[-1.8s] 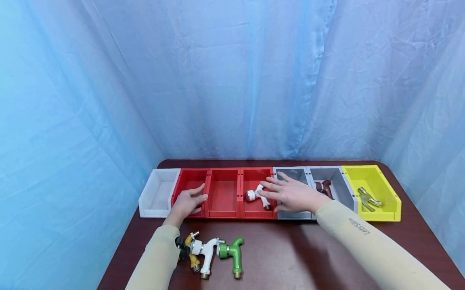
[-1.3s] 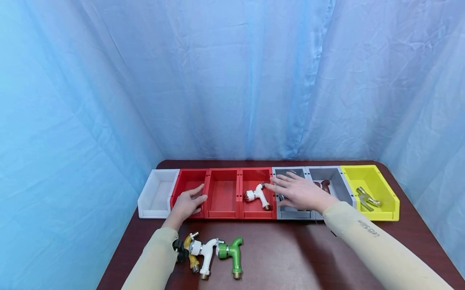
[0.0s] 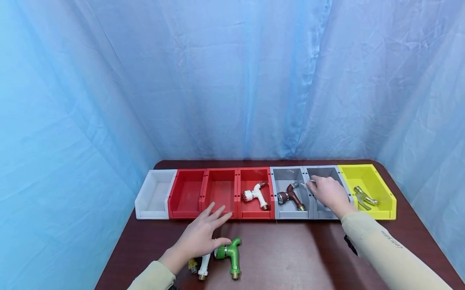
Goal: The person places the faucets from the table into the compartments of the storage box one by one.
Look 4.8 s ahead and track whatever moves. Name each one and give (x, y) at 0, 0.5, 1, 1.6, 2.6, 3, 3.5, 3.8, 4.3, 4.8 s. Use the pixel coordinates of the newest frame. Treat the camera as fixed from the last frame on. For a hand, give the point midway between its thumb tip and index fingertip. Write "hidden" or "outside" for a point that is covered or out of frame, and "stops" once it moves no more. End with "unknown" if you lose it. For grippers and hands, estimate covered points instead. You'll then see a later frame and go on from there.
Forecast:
green faucet: (231, 253) (231, 253) (231, 253) (234, 257) (229, 222) (223, 201) (223, 187) (223, 185) (225, 187) (225, 189)
left hand: (233, 227) (246, 260) (249, 267) (246, 269) (240, 229) (232, 207) (231, 193) stops
right hand: (310, 181) (310, 187) (310, 188) stops

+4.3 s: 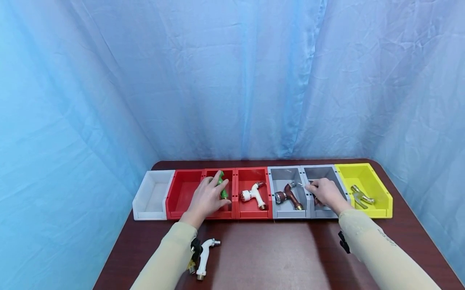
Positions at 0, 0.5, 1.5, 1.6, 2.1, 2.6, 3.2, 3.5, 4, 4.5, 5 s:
white faucet with silver nozzle: (204, 252) (204, 252) (204, 252) (204, 252) (204, 252) (208, 256) (207, 255) (206, 253) (204, 242) (196, 220) (190, 206)
left hand: (230, 191) (230, 192) (222, 232) (221, 237) (216, 259) (215, 266) (215, 264) (214, 260) (212, 248) (203, 227) (196, 212)

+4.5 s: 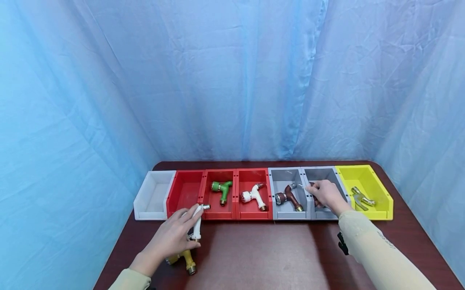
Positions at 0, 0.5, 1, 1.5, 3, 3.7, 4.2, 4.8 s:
white faucet with silver nozzle: (197, 220) (190, 206) (188, 196) (187, 191) (189, 185) (192, 193) stops
left hand: (203, 227) (196, 212) (194, 202) (193, 197) (195, 191) (192, 194) (189, 203) (189, 208)

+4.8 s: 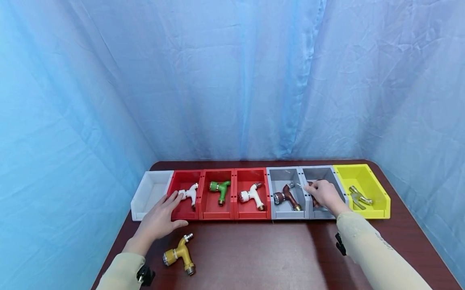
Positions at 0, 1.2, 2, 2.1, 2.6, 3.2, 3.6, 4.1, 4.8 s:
yellow faucet: (180, 252) (180, 252) (180, 252) (180, 252) (180, 252) (185, 255) (185, 255) (184, 254) (180, 242)
left hand: (187, 208) (191, 224) (195, 241) (195, 244) (196, 250) (199, 256) (199, 257) (197, 256) (190, 244)

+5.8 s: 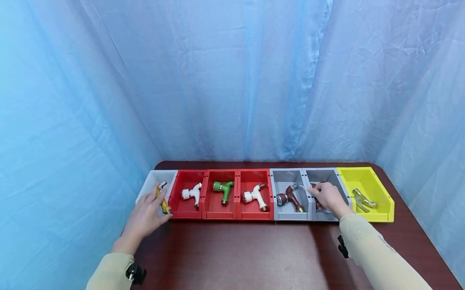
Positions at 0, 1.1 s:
yellow faucet: (162, 199) (157, 188)
left hand: (170, 202) (167, 189)

